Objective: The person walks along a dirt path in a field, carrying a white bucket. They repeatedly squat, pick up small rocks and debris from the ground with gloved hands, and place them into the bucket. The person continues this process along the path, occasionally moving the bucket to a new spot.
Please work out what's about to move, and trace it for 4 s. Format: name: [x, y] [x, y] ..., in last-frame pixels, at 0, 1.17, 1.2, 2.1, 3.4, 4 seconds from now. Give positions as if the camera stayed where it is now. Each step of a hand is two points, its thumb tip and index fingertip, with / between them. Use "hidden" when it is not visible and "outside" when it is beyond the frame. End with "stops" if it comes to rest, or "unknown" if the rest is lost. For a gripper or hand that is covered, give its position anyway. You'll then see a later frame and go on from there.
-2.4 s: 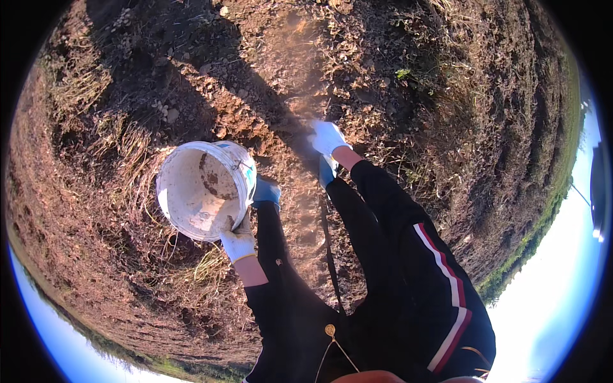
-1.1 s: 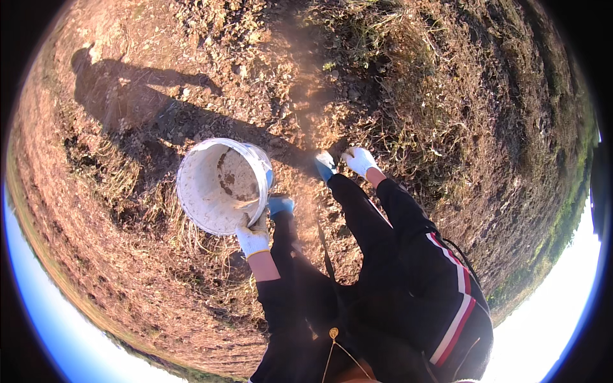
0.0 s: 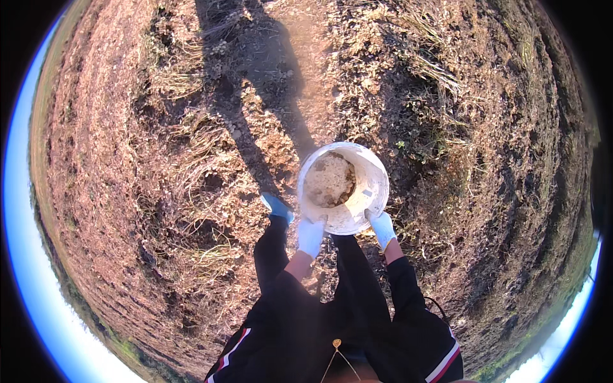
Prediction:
white plastic bucket with blue label: [343, 188] [401, 161] [402, 158] [458, 110] [395, 31] [390, 16]
left hand: [323, 216]/[315, 210] [285, 276]/[285, 274] [285, 273]/[285, 270] [254, 196]/[256, 196] [261, 193]/[264, 196] [274, 39]/[270, 44]
right hand: [365, 210]/[366, 210] [411, 192]/[408, 191] [411, 188]/[408, 188] [466, 140]/[461, 143] [411, 47]/[403, 53] [400, 26]/[395, 32]

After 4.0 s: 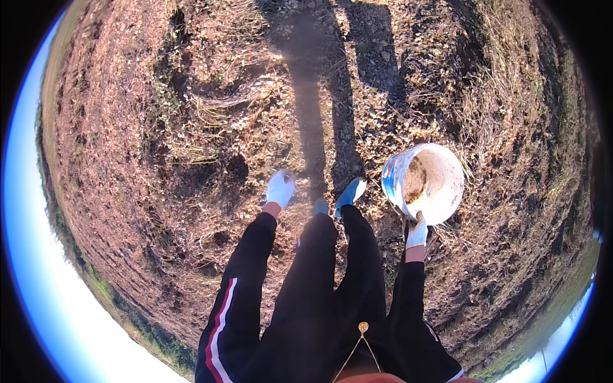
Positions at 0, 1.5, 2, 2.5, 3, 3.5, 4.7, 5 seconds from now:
white plastic bucket with blue label: [423, 184] [417, 124] [421, 118] [423, 126] [423, 129] [418, 126] [404, 78] [359, 47]
left hand: [293, 176]/[288, 173] [230, 84]/[224, 88] [310, 93]/[306, 84] [290, 125]/[298, 113] [330, 97]/[330, 86] [317, 90]/[320, 78] [311, 77]/[304, 76] [320, 41]/[317, 56]
right hand: [422, 209]/[415, 207] [419, 147]/[415, 148] [426, 140]/[422, 142] [424, 153]/[421, 152] [424, 153]/[424, 153] [419, 150]/[419, 151] [411, 102]/[410, 103] [375, 71]/[380, 81]

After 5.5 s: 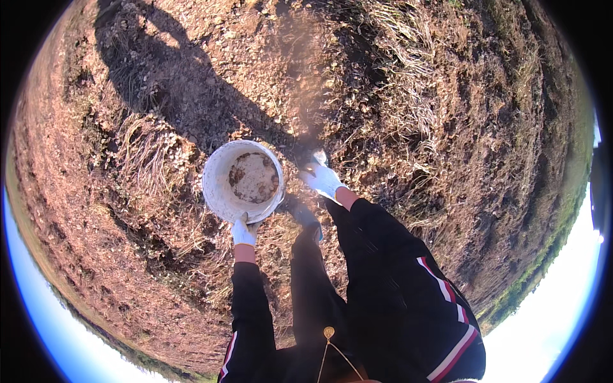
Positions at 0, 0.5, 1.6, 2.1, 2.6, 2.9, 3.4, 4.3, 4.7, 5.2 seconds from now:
white plastic bucket with blue label: [243, 181] [229, 178] [223, 167] [205, 148] [176, 89] [174, 68] [166, 44] outside outside outside
left hand: [243, 213]/[245, 208] [234, 206]/[235, 204] [233, 195]/[236, 192] [215, 180]/[218, 178] [183, 122]/[186, 121] [177, 99]/[181, 100] [164, 71]/[168, 73] outside outside outside
right hand: [301, 174]/[308, 166] [382, 149]/[381, 150] [333, 66]/[335, 66] [324, 48]/[325, 51] [318, 6]/[325, 10] outside outside outside outside outside

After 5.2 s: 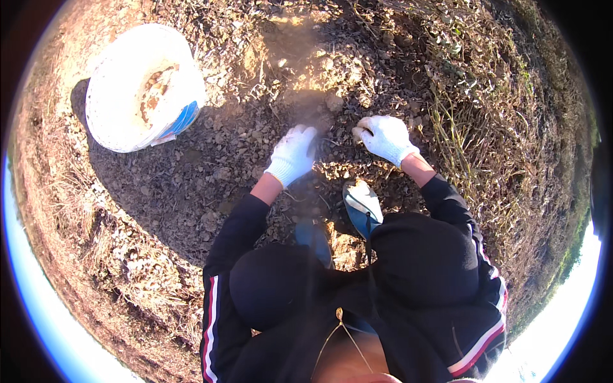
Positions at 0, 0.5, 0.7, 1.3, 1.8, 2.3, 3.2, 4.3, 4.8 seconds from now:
small tan peanut-like lump: hidden hidden hidden hidden hidden [291, 138] [274, 131] [277, 137] [282, 129]
left hand: [313, 147]/[313, 136] [322, 132]/[317, 120] [312, 140]/[313, 135] [327, 141]/[330, 131] [313, 133]/[315, 130] [289, 140]/[295, 135] [273, 127]/[282, 134] [270, 137]/[278, 138] [273, 130]/[284, 126]
right hand: [357, 131]/[359, 128] [340, 119]/[335, 115] [337, 123]/[326, 113] [349, 127]/[347, 121] [339, 125]/[340, 117] [290, 69]/[285, 60] [313, 97]/[315, 95] [301, 82]/[291, 68] [298, 81]/[294, 73]

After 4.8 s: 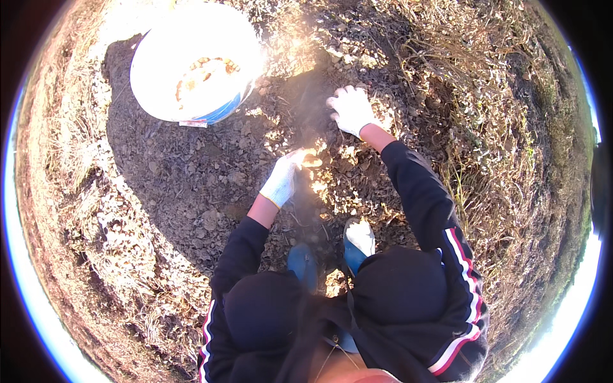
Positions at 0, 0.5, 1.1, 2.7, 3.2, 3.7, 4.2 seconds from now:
small tan peanut-like lump: [308, 152] [299, 148] [292, 119] hidden hidden hidden hidden
left hand: [301, 150]/[310, 151] [290, 150]/[296, 147] [284, 120]/[291, 119] [340, 184]/[356, 159] [319, 173]/[318, 168] [305, 178]/[304, 174] [302, 196]/[301, 190]
right hand: [335, 114]/[333, 104] [332, 109]/[329, 106] [349, 110]/[353, 96] [359, 184]/[367, 168] [374, 161]/[378, 155] [375, 142]/[379, 135] [384, 178]/[382, 170]

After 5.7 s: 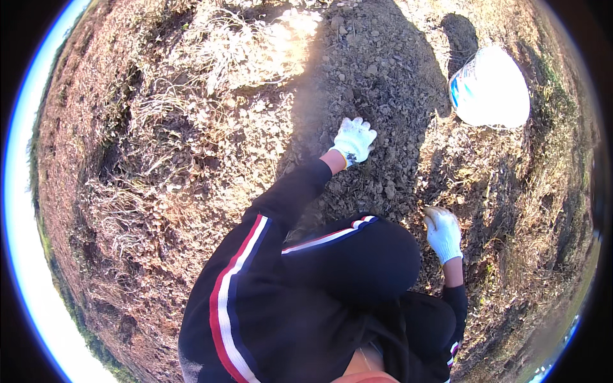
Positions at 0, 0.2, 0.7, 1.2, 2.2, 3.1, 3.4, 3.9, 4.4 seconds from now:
left hand: [370, 149]/[366, 136] [355, 156]/[359, 146] [331, 167]/[329, 147] [313, 186]/[313, 168] [299, 192]/[297, 180] [305, 196]/[309, 188] [309, 167]/[305, 150] [325, 144]/[330, 121] [319, 140]/[324, 120]
right hand: [427, 217]/[427, 212] [423, 210]/[423, 205] [405, 213]/[406, 206] [407, 221]/[408, 214] [404, 231]/[405, 223] [412, 228]/[412, 224] [416, 225]/[416, 218] [409, 234]/[409, 230] [420, 185]/[422, 179]

